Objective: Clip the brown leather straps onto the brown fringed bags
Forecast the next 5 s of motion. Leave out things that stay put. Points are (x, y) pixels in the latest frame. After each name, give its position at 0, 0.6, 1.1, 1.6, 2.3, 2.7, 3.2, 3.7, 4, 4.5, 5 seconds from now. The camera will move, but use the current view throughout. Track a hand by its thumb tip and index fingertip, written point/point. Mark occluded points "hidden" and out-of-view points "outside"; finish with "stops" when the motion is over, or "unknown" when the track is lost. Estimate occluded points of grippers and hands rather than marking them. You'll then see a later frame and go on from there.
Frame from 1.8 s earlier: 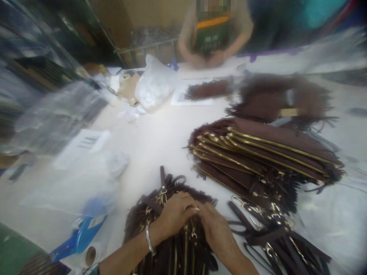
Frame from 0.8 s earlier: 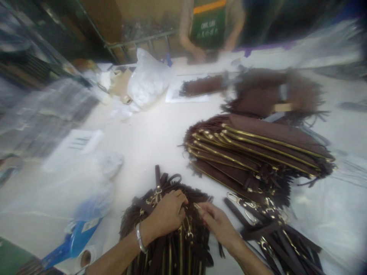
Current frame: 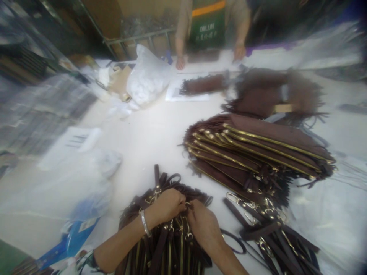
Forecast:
brown leather strap with gold clasp: (221, 231) (210, 238) (185, 261) (182, 262) (178, 251) stops
brown leather strap with gold clasp: hidden hidden hidden hidden hidden hidden hidden (277, 242) (273, 232) (268, 231) (220, 248)
left hand: (184, 207)/(182, 210) (184, 203)/(189, 205) (181, 216)/(187, 217) (189, 220)/(180, 223) (182, 217)/(183, 217) (183, 219)/(187, 222) (179, 212)/(181, 215) (180, 211)/(181, 215) (180, 210)/(182, 215) (182, 216)/(180, 218) (181, 214)/(178, 220)
right hand: (193, 209)/(190, 211) (195, 225)/(192, 222) (175, 274)/(172, 238) (193, 243)/(185, 235) (194, 226)/(190, 225) (191, 232)/(188, 231) (196, 228)/(193, 229) (243, 206)/(240, 206) (239, 206)/(238, 204) (235, 208)/(236, 209) (202, 213)/(198, 218)

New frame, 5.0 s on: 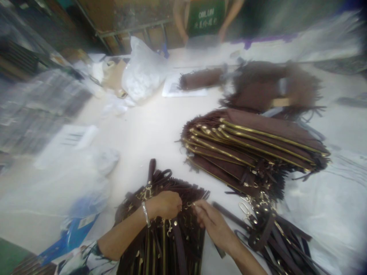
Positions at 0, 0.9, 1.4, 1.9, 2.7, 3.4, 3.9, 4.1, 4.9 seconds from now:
brown leather strap with gold clasp: (216, 240) (209, 234) (203, 235) (199, 240) (186, 257) (189, 250) stops
brown leather strap with gold clasp: (234, 219) (234, 219) (234, 219) (234, 219) (234, 219) (230, 223) (246, 217) (249, 223) (218, 238)
left hand: (179, 209)/(175, 215) (175, 207)/(181, 207) (173, 206)/(176, 208) (175, 203)/(177, 208) (179, 216)/(177, 213) (179, 213)/(179, 212) (179, 212)/(178, 211) (180, 212)/(182, 210) (186, 215)/(190, 210)
right hand: (199, 207)/(195, 212) (191, 213)/(187, 209) (189, 212)/(184, 208) (187, 214)/(183, 212) (194, 266)/(188, 261) (229, 221)/(226, 218) (241, 231)/(238, 234) (233, 202)/(231, 197) (200, 207)/(195, 210)

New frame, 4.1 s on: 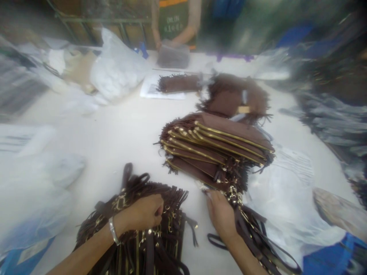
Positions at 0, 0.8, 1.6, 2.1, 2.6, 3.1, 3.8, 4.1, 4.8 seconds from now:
brown leather strap with gold clasp: (221, 216) (194, 236) (189, 241) (192, 236) (200, 235) (198, 235) (177, 234) (176, 240) hidden
left hand: (157, 217)/(159, 215) (163, 220)/(167, 213) (164, 213)/(164, 216) (161, 211)/(156, 215) (161, 207)/(161, 210) (156, 207)/(158, 209) (163, 214)/(166, 217) (167, 220)/(153, 223) (161, 218)/(165, 209)
right hand: (208, 199)/(206, 194) (177, 208)/(172, 212) (172, 216)/(170, 220) (175, 212)/(171, 213) (173, 210)/(169, 212) (172, 210)/(168, 211) (161, 255)/(156, 235) (181, 237)/(181, 247) (213, 207)/(215, 206)

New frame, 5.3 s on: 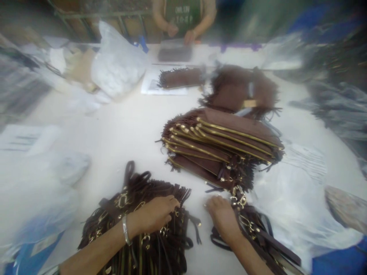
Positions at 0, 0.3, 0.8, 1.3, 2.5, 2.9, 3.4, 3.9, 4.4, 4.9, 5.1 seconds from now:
brown leather strap with gold clasp: (228, 226) (207, 229) (201, 238) (196, 238) (199, 225) (197, 226) (193, 227) (196, 230) (197, 228) (200, 226) (200, 227)
left hand: (167, 217)/(180, 210) (179, 215)/(177, 210) (174, 212)/(171, 215) (175, 210)/(170, 215) (168, 205)/(166, 208) (163, 202)/(163, 208) (166, 201)/(166, 206) (166, 201)/(166, 205) (167, 202)/(166, 206) (169, 199)/(166, 205) (168, 199)/(166, 204)
right hand: (207, 206)/(209, 209) (188, 209)/(189, 213) (182, 220)/(177, 215) (179, 219)/(175, 212) (177, 207)/(175, 203) (177, 206)/(173, 204) (179, 207)/(174, 207) (178, 209)/(173, 209) (177, 201)/(171, 203) (177, 206)/(174, 200) (179, 209)/(174, 197)

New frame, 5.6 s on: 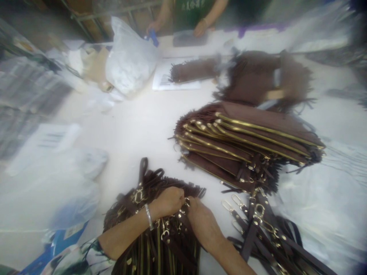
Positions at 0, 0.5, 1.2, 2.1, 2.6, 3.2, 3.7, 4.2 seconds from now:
brown leather strap with gold clasp: (217, 232) (215, 232) (205, 226) (188, 254) (197, 262) hidden hidden hidden
left hand: (183, 198)/(181, 204) (181, 200)/(181, 204) (186, 205)/(189, 208) (188, 215)/(183, 216) (184, 220)/(190, 221) (192, 222)/(183, 222) (188, 216)/(192, 214) (191, 212)/(188, 216)
right hand: (193, 207)/(188, 204) (194, 206)/(188, 204) (181, 238)/(181, 213) (182, 264)/(179, 261) (202, 227)/(197, 225) (214, 230)/(208, 229) (203, 226)/(199, 220) (257, 213)/(260, 218)

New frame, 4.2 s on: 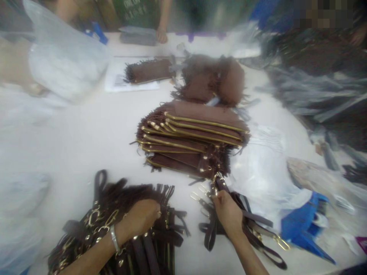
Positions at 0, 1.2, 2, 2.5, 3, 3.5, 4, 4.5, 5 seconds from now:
brown leather strap with gold clasp: (214, 222) (190, 242) (186, 246) (183, 245) (182, 246) (179, 246) (170, 253) (160, 266) hidden
left hand: (159, 213)/(157, 219) (159, 211)/(160, 212) (154, 212)/(161, 208) (155, 211)/(161, 208) (153, 212)/(160, 209) (153, 212)/(159, 211) (157, 211)/(164, 213) (156, 223)/(157, 223) (164, 213)/(156, 220)
right hand: (217, 195)/(220, 199) (164, 212)/(167, 217) (164, 214)/(167, 218) (165, 214)/(164, 215) (166, 217)/(163, 214) (165, 216)/(163, 214) (162, 234)/(160, 223) (156, 262)/(150, 244) (170, 218)/(171, 208)

